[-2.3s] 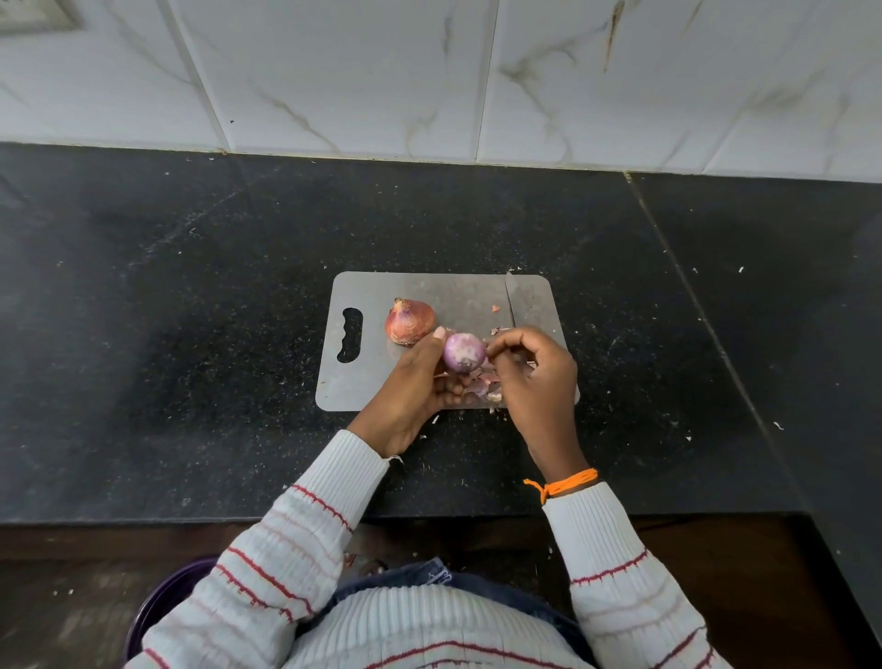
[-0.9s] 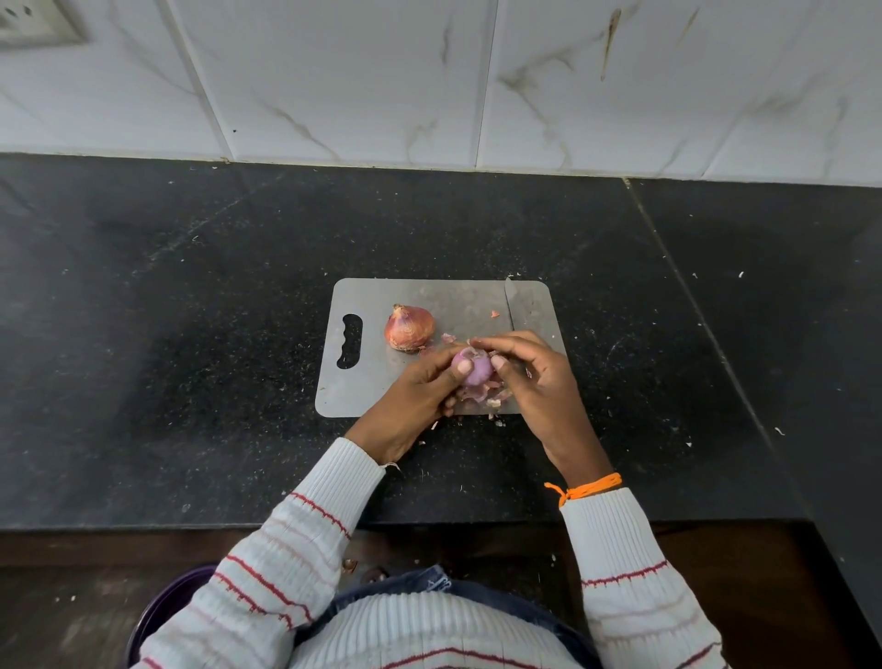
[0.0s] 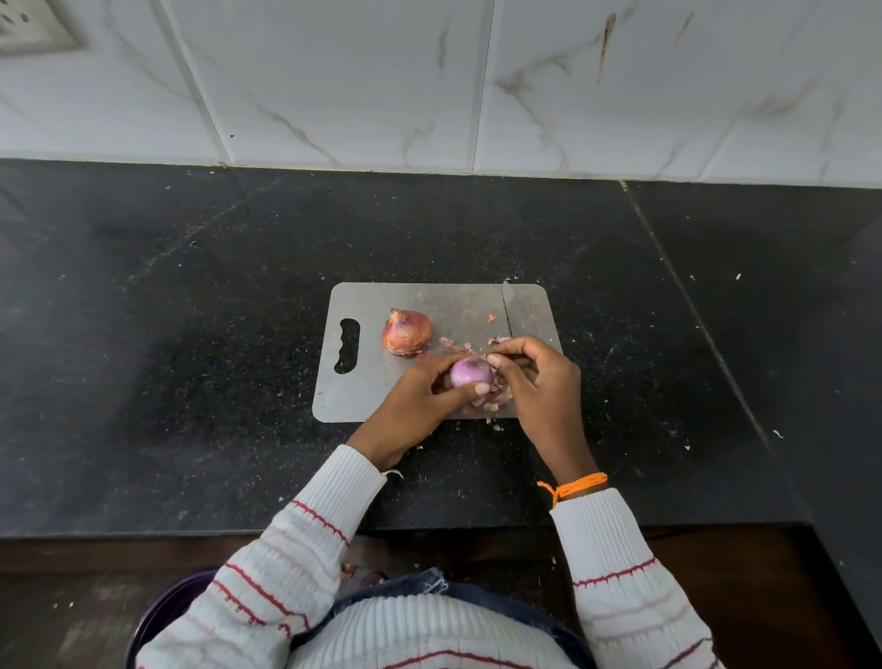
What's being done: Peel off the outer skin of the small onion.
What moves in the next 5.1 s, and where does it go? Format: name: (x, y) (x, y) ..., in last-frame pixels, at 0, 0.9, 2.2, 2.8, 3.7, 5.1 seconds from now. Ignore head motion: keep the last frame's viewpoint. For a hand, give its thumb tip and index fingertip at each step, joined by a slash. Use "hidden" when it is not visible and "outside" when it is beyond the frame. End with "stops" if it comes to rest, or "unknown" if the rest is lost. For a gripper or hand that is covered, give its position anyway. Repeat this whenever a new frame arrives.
small purple onion: (471, 374) (462, 365) (461, 355) (456, 354) (456, 351) (463, 349)
left hand: (488, 386)/(493, 362) (464, 361)/(483, 360) (454, 365)/(473, 364) (454, 361)/(469, 361) (454, 359)/(464, 356) (455, 354)/(478, 340)
right hand: (494, 356)/(491, 350) (493, 359)/(486, 356) (462, 356)/(470, 333) (481, 348)/(476, 338) (489, 347)/(487, 343) (496, 349)/(498, 344)

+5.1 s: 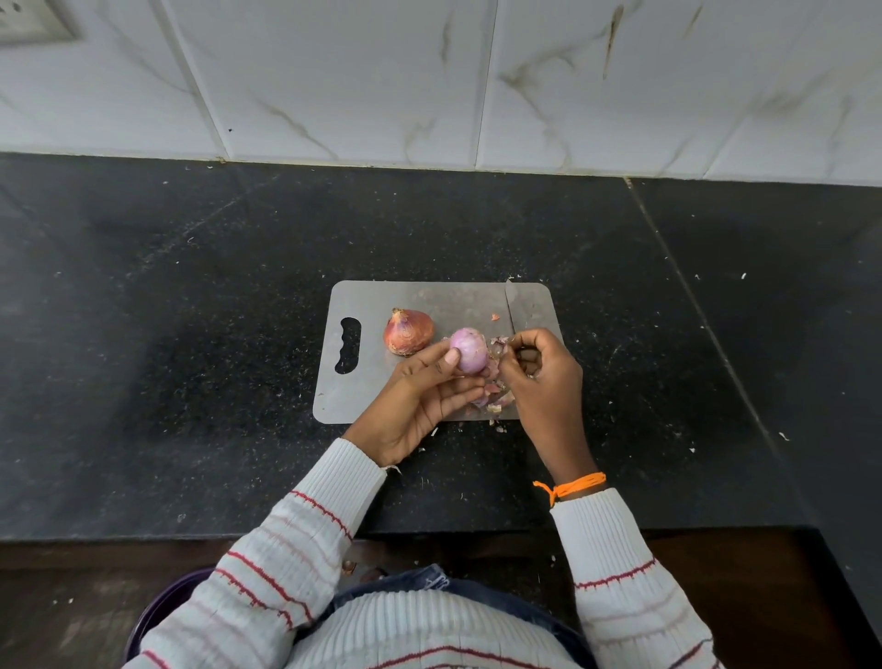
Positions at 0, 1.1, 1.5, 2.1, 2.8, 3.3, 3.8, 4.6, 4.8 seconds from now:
right hand: (500, 350)/(502, 345) (477, 350)/(482, 348) (494, 347)/(486, 338) (481, 351)/(484, 349) (478, 352)/(480, 345) (496, 356)/(497, 351) (490, 348)/(487, 333) (476, 350)/(481, 343) (469, 353)/(480, 348)

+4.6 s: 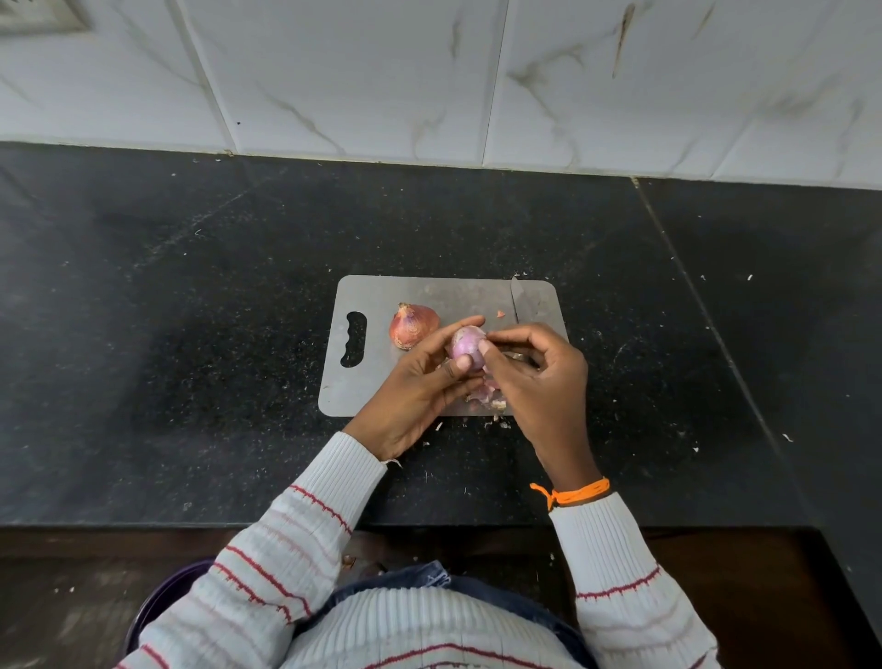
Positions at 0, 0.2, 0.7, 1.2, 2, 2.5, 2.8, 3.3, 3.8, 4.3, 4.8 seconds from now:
small purple onion: (469, 346) (467, 347) (468, 347) (469, 346) (481, 359) (477, 351) (493, 362) (482, 349) (480, 356) (481, 359) (474, 357)
left hand: (473, 359)/(485, 322) (472, 359)/(485, 323) (473, 358)/(485, 322) (475, 357)/(488, 323) (479, 359)/(505, 344) (469, 350)/(495, 357) (491, 366)/(509, 358) (487, 345)/(502, 348) (472, 356)/(495, 342) (483, 359)/(498, 332) (461, 358)/(486, 346)
right hand: (483, 345)/(488, 338) (476, 348)/(487, 343) (479, 341)/(486, 342) (478, 340)/(489, 344) (485, 340)/(483, 339) (474, 349)/(472, 328) (493, 326)/(494, 343) (489, 356)/(479, 316) (488, 344)/(476, 325) (485, 343)/(474, 324) (484, 373)/(480, 324)

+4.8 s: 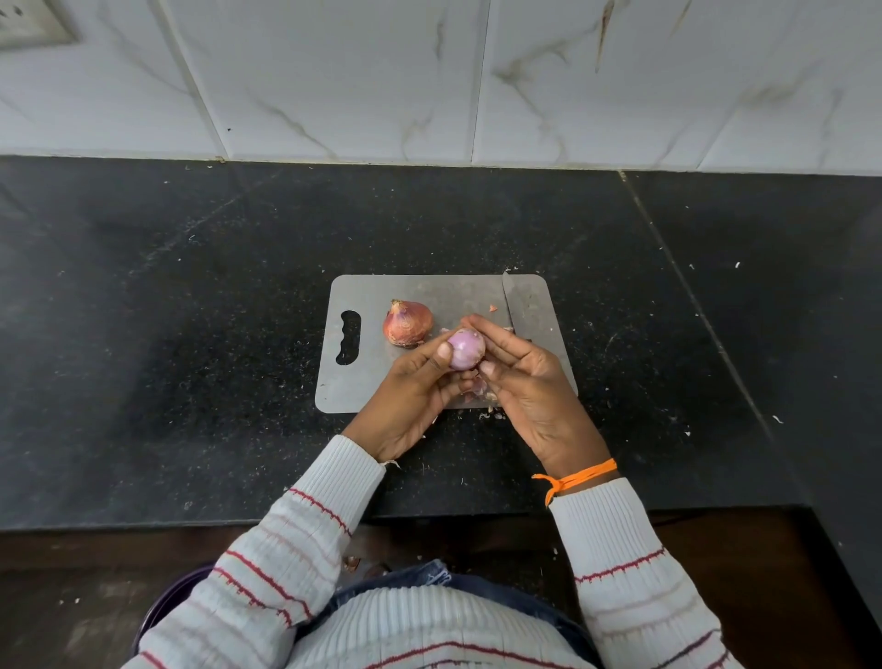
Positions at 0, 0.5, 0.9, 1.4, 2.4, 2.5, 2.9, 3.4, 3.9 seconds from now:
left hand: (453, 351)/(478, 338) (466, 362)/(478, 332) (459, 357)/(477, 336) (441, 346)/(464, 351) (460, 361)/(478, 339) (461, 362)/(476, 333) (460, 366)/(468, 327) (451, 353)/(459, 318) (437, 332)/(468, 347)
right hand: (476, 364)/(470, 317) (473, 358)/(468, 325) (475, 348)/(469, 325) (519, 360)/(512, 368) (484, 330)/(477, 326) (491, 334)/(482, 323) (467, 328)/(473, 331) (496, 337)/(481, 328) (506, 333)/(490, 332)

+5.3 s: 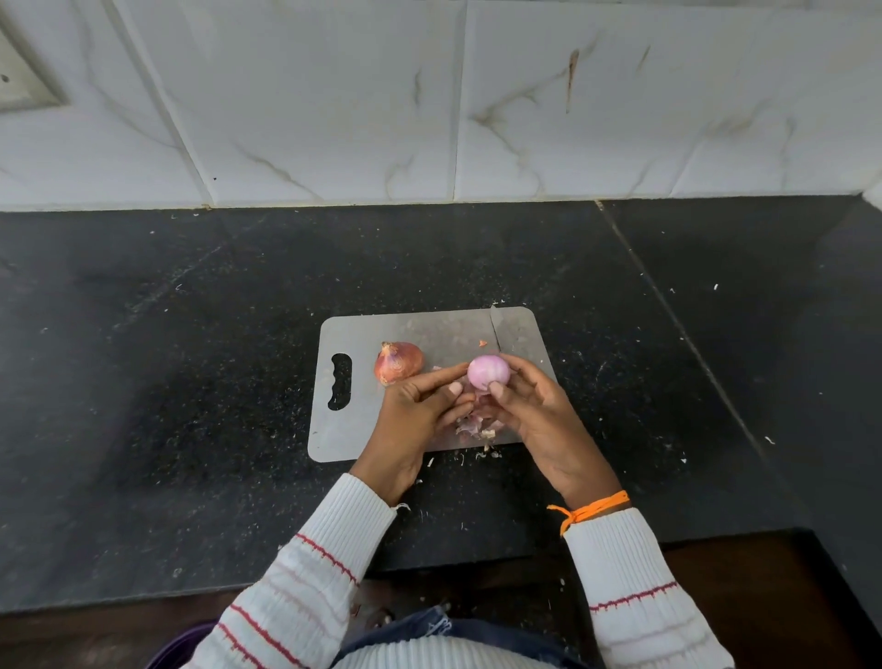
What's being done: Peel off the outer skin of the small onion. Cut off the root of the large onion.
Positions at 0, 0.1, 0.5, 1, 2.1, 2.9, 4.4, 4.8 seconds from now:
small purple onion: (488, 372) (503, 367) (540, 333) (529, 336) stops
large reddish-brown onion: (398, 364) (398, 364) (398, 364) (398, 364) (397, 359) (404, 343) (455, 361) (450, 360)
black-handled knife: (496, 341) (496, 341) (496, 341) (496, 341) (420, 360) (435, 352) (478, 350) (467, 341)
pile of onion peels: (478, 419) (478, 419) (478, 419) (478, 419) (410, 414) (382, 386) stops
left hand: (459, 388)/(474, 367) (470, 386)/(486, 367) (505, 379)/(524, 374) (487, 378)/(507, 372) (393, 376)/(387, 336) (412, 368)/(396, 320) (461, 367)/(444, 329) (446, 368)/(439, 336)
right hand: (488, 384)/(484, 359) (506, 374)/(495, 350) (537, 343)/(539, 313) (529, 346)/(539, 317) (429, 395)/(433, 373) (469, 387)/(448, 371) (488, 390)/(489, 384) (482, 381)/(480, 375)

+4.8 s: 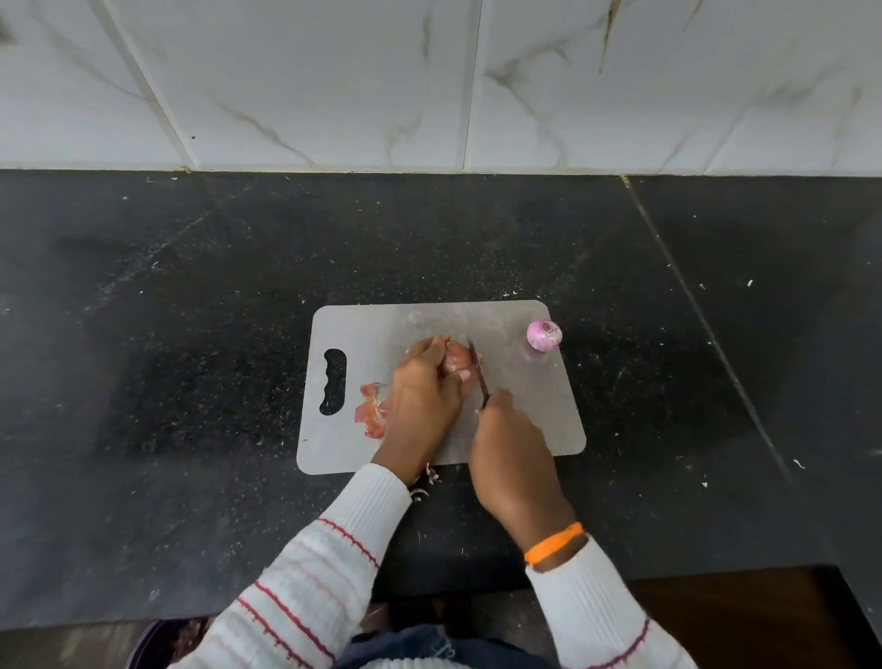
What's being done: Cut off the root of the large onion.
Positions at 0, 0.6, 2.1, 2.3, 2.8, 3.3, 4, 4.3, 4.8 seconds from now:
large reddish-brown onion: (456, 366) (466, 362) (453, 371) (459, 375) (464, 378) (462, 378) (468, 383) (467, 383) (462, 377)
black-handled knife: (481, 378) (487, 365) (489, 337) (498, 354) (503, 378) (502, 397) (498, 395) (496, 388) (492, 395)
left hand: (451, 374)/(445, 337) (465, 377)/(459, 332) (461, 391)/(458, 350) (473, 400)/(466, 350) (477, 392)/(469, 360) (475, 386)/(469, 359) (475, 401)/(472, 370) (475, 403)/(475, 373) (473, 390)/(466, 366)
right hand: (491, 396)/(489, 386) (493, 381)/(486, 386) (479, 354)/(472, 360) (502, 354)/(478, 366) (517, 388)/(495, 407) (508, 397)/(481, 415) (497, 414)/(497, 415) (491, 398)/(493, 398) (493, 414)/(490, 413)

